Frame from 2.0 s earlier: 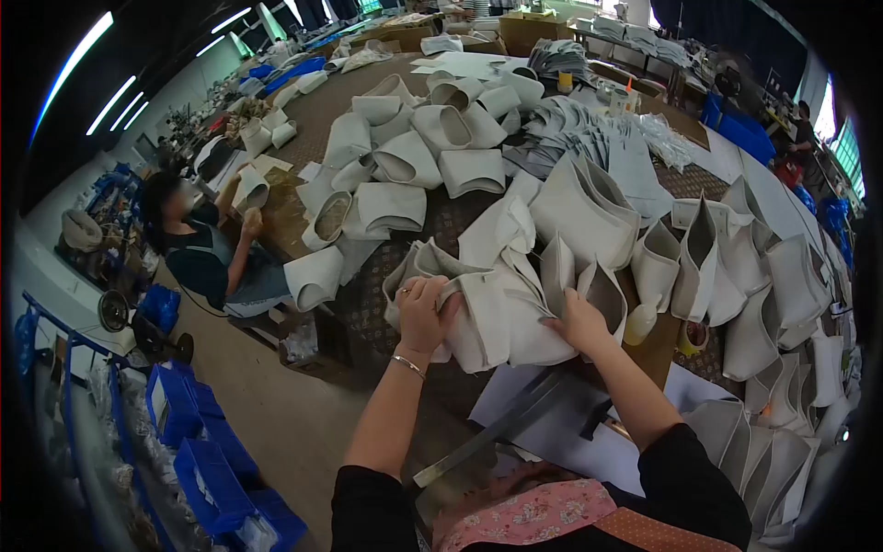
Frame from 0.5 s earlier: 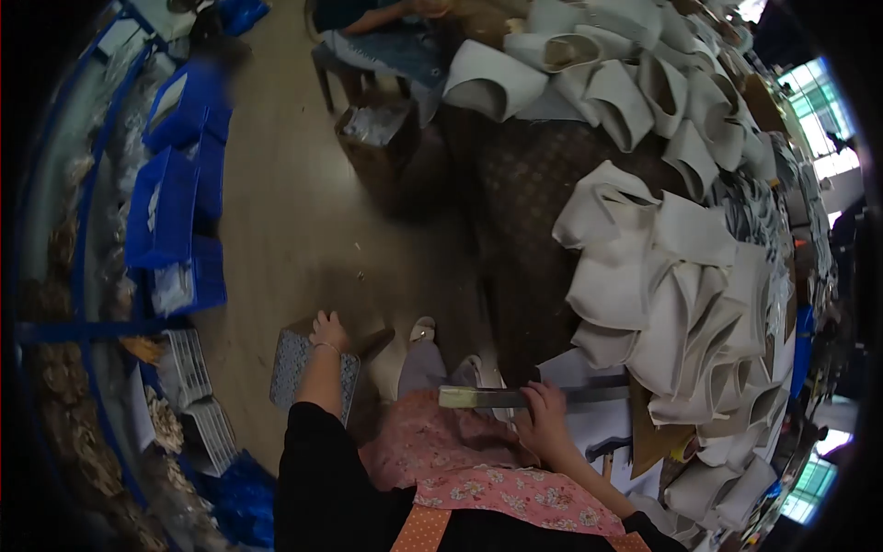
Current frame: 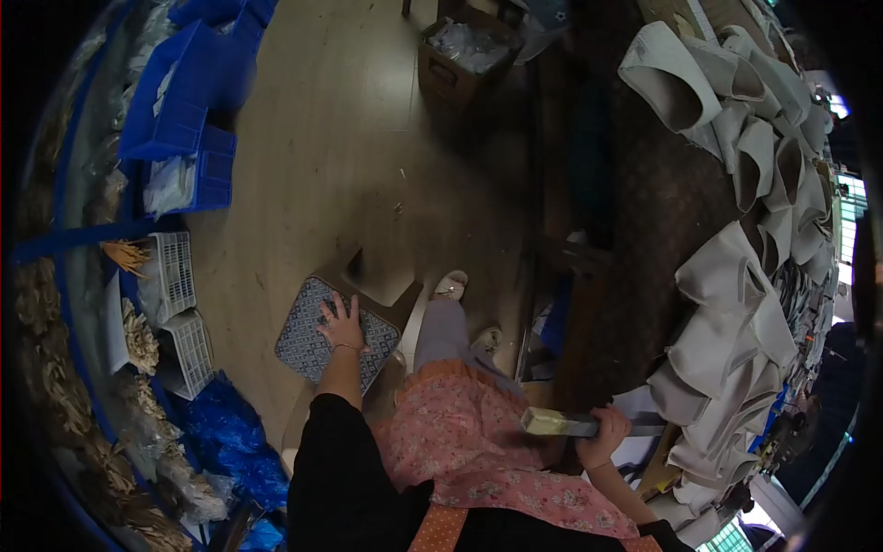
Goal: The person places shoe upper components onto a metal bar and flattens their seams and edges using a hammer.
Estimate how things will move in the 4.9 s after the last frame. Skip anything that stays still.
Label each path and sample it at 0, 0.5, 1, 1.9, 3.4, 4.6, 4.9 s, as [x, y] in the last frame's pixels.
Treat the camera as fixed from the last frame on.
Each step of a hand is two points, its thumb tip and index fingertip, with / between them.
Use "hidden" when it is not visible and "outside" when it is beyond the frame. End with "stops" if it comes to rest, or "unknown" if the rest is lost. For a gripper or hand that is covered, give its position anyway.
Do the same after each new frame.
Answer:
stool with patterned seat: [338, 335] [364, 405] hidden hidden hidden hidden hidden
white shoe upper: [711, 273] [711, 273] [711, 273] [711, 273] [711, 273] [674, 331] [666, 302]
left hand: [369, 351]/[352, 296] [398, 423]/[381, 380] [441, 415]/[435, 390] [509, 412]/[512, 395] [448, 369]/[457, 355] [610, 306]/[627, 299] [653, 292]/[669, 296]
right hand: [586, 427]/[593, 414] [586, 426]/[594, 412] [585, 427]/[594, 413] [575, 427]/[591, 411] [587, 432]/[604, 428] [685, 370]/[691, 348] [674, 360]/[694, 332]

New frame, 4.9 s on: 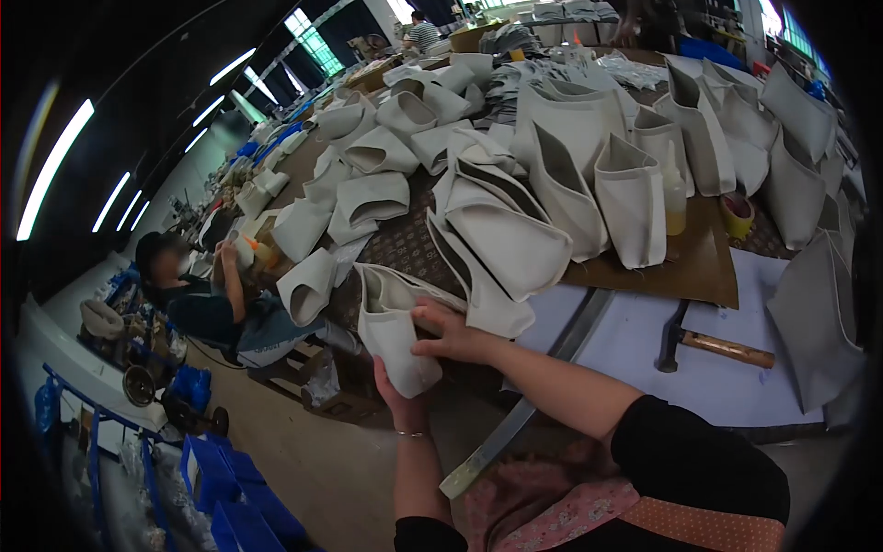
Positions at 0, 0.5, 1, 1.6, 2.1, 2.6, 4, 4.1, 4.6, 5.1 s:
wooden-handled hammer: [704, 342] [704, 342] [704, 342] [704, 342] [704, 342] [704, 342] [704, 342] [704, 342] [699, 341] [676, 350]
white shoe upper: [397, 338] [371, 453] outside [409, 535] [433, 493] [476, 465] [481, 462] [486, 460] [473, 466] [475, 463]
white shoe upper: [421, 288] [409, 324] [406, 299] [411, 308] stops
left hand: [376, 358]/[394, 335] [347, 473]/[354, 453] [367, 548]/[360, 529] [450, 533]/[413, 514] [464, 507]/[441, 483] [466, 504]/[423, 474] [459, 478]/[461, 467] [470, 468]/[473, 458] [517, 428]/[515, 422] [491, 466]/[498, 450]
right hand: [411, 344]/[404, 316] [411, 348]/[421, 306] [420, 352]/[420, 315] [449, 540]/[429, 508] [468, 489]/[446, 444] [525, 460]/[500, 429] [513, 446]/[493, 413] [515, 444]/[493, 411] [692, 348]/[698, 316] [673, 377]/[676, 354]

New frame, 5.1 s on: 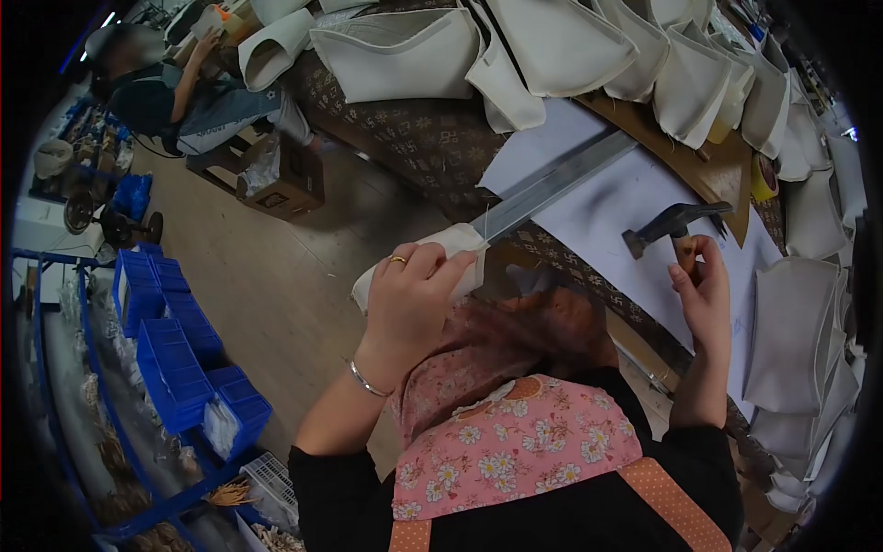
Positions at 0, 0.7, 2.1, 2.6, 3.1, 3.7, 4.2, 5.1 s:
wooden-handled hammer: [683, 241] [549, 211] [527, 213] [494, 238] [492, 226] [474, 230] [484, 240] [444, 263]
left hand: [449, 279]/[465, 258] [453, 263]/[473, 237] [420, 293]/[439, 263] [418, 289]/[423, 270] [416, 298]/[412, 277] [408, 327]/[396, 291] [402, 338]/[388, 297] [408, 326]/[380, 297]
right hand: [672, 267]/[683, 245] [561, 237]/[536, 192] [547, 233]/[511, 202] [526, 249]/[485, 218] [531, 242]/[486, 213] [512, 261]/[467, 235] [530, 251]/[483, 230] [490, 279]/[444, 263]

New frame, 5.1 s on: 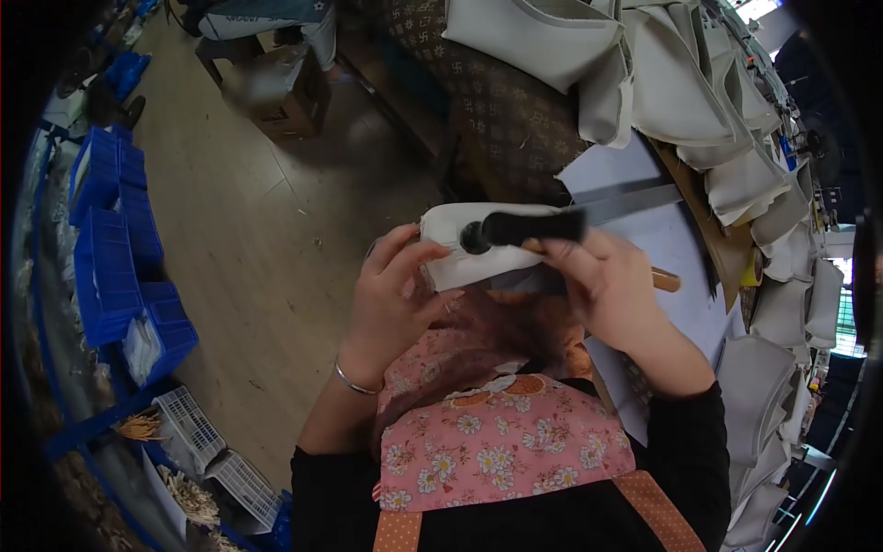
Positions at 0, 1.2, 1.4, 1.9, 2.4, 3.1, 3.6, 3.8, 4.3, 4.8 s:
wooden-handled hammer: [545, 241] [547, 267] [610, 231] [699, 281] [737, 318] [737, 318] [737, 318] [737, 318] [737, 318] [735, 297]
white shoe upper: [486, 246] [487, 245] [486, 251] [463, 232] [467, 237] [501, 250] [507, 249] [509, 247] [533, 252] [532, 251]
left hand: [453, 294]/[445, 253] [470, 294]/[427, 214] [480, 300]/[435, 212] [444, 269]/[417, 217] [410, 257]/[414, 241] [430, 251]/[448, 239] [442, 248]/[462, 238] [458, 248]/[475, 233] [540, 229]/[550, 222] [561, 221]/[569, 212]
right hand: [573, 272]/[544, 241] [544, 283]/[506, 239] [594, 257]/[579, 212] [683, 299]/[695, 275] [606, 289]/[623, 254] [559, 233]/[553, 220] [560, 235]/[556, 212] [591, 245]/[609, 199] [682, 287]/[704, 266] [686, 296]/[709, 277]

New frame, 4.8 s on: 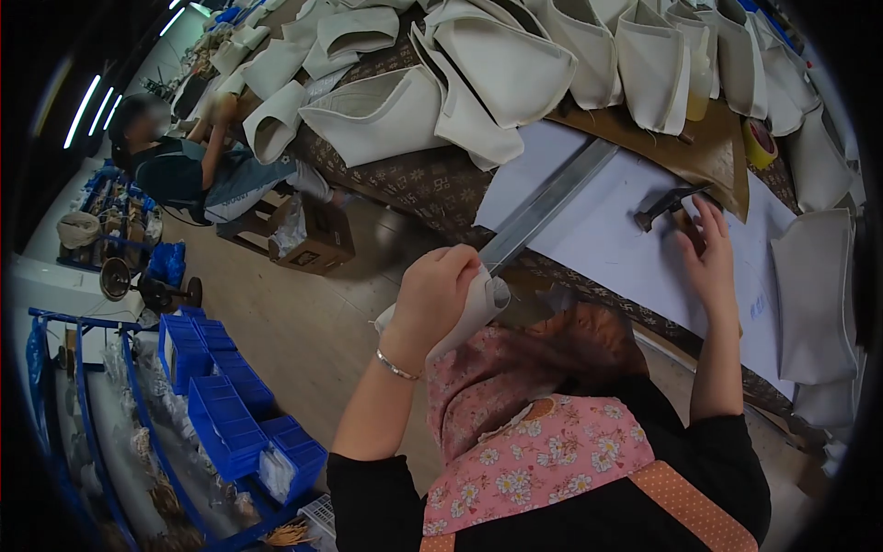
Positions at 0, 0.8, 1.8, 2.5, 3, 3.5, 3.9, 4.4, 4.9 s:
wooden-handled hammer: [686, 225] [466, 278] [422, 280] [324, 313] [368, 311] [330, 335] [348, 323] [328, 338] [287, 360]
white shoe upper: [458, 306] [433, 310] [439, 310] [444, 309] [434, 312] [432, 311] [433, 310] [428, 315] [428, 316]
left hand: [473, 268]/[476, 257] [452, 307]/[464, 280] [428, 331]/[431, 311] [436, 327]/[439, 312] [421, 346]/[414, 329] [429, 335]/[430, 314] [431, 336]/[427, 317] [433, 351]/[415, 327] [436, 351]/[416, 330]
right hand: [681, 238]/[694, 201] [573, 269]/[537, 230] [560, 263]/[512, 231] [538, 272]/[490, 238] [530, 285]/[491, 253] [523, 286]/[484, 272] [537, 285]/[498, 273] [530, 286]/[482, 269] [487, 297]/[439, 281]

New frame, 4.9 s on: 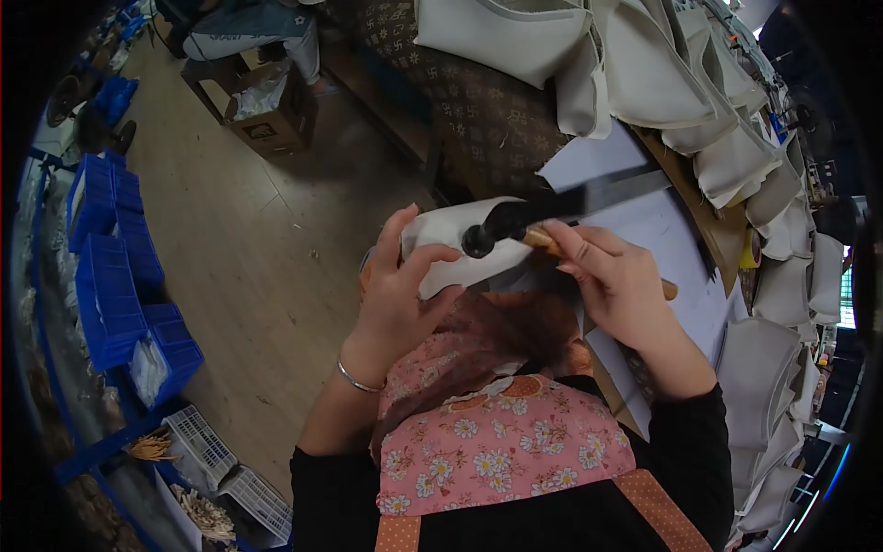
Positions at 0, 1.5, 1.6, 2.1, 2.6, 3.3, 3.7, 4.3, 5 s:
wooden-handled hammer: [541, 237] [521, 234] [554, 252] [523, 240] [653, 218] [612, 234] [575, 223] [680, 249] [688, 260]
white shoe upper: [469, 246] [465, 246] [464, 248] [466, 249] [477, 243] [472, 245] [473, 246] [371, 276] [272, 387]
left hand: [454, 289]/[454, 256] [443, 293]/[410, 253] [448, 294]/[401, 250] [448, 298]/[397, 252] [449, 288]/[452, 254] [445, 283]/[453, 253] [445, 282]/[455, 253] [301, 286]/[286, 256] [206, 286]/[237, 267]
right hand: [579, 256]/[559, 216] [584, 246]/[526, 215] [569, 281]/[533, 245] [561, 269]/[521, 228] [657, 255]/[661, 209] [612, 264]/[612, 225] [596, 258]/[582, 215] [680, 266]/[681, 248] [686, 271]/[700, 252]

